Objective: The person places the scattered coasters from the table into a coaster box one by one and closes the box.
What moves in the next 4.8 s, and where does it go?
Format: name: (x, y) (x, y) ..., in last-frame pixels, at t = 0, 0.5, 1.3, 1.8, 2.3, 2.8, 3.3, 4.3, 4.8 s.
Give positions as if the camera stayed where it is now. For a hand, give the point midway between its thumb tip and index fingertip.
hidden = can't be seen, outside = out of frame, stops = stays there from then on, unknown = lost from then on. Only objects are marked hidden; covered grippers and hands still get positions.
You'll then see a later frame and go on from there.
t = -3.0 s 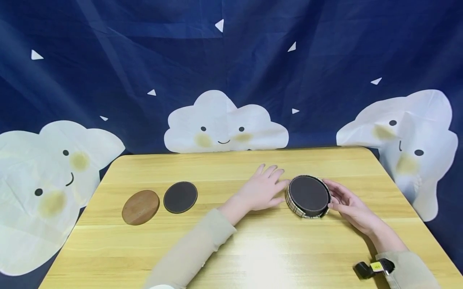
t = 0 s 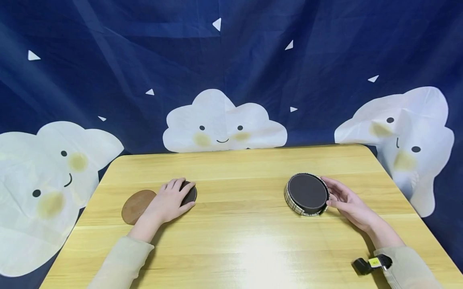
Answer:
black round coaster: (182, 195) (182, 195) (185, 194) (199, 193) (216, 191) (236, 190) (254, 189) (280, 189) (291, 190)
left hand: (193, 193) (192, 194) (196, 194) (210, 194) (227, 193) (248, 192) (266, 193) (292, 193) (302, 197)

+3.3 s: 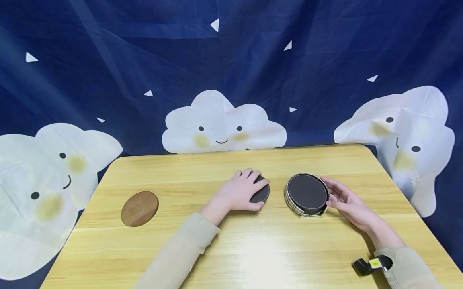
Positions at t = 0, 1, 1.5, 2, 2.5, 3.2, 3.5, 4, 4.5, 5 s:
black round coaster: (254, 190) (280, 189) (291, 191) (300, 193) (309, 193) (311, 194) (311, 194) (310, 193) stops
left hand: (266, 193) (292, 194) (302, 197) (312, 199) (322, 200) (326, 201) (326, 202) (323, 200) (323, 200) (316, 199)

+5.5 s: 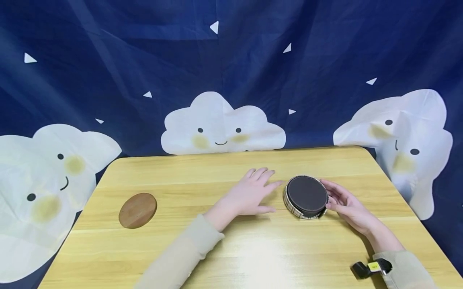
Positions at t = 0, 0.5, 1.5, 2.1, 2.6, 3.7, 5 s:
brown wooden coaster: (137, 210) (137, 210) (137, 210) (137, 210) hidden (142, 207) (171, 203)
left hand: (279, 196) (243, 197) (200, 201) (172, 202) (158, 202) (155, 202) (183, 201)

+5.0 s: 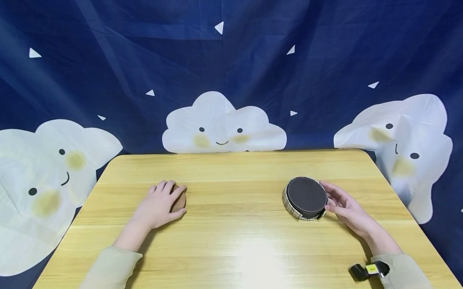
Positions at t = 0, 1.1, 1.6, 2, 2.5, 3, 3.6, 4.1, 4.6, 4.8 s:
brown wooden coaster: (171, 201) (201, 198) (218, 196) (232, 193) (251, 191) (271, 191) (291, 192) (305, 194) (311, 196) (311, 196)
left hand: (183, 199) (215, 200) (231, 198) (245, 195) (264, 193) (283, 195) (305, 196) (319, 201) (327, 204) (328, 203)

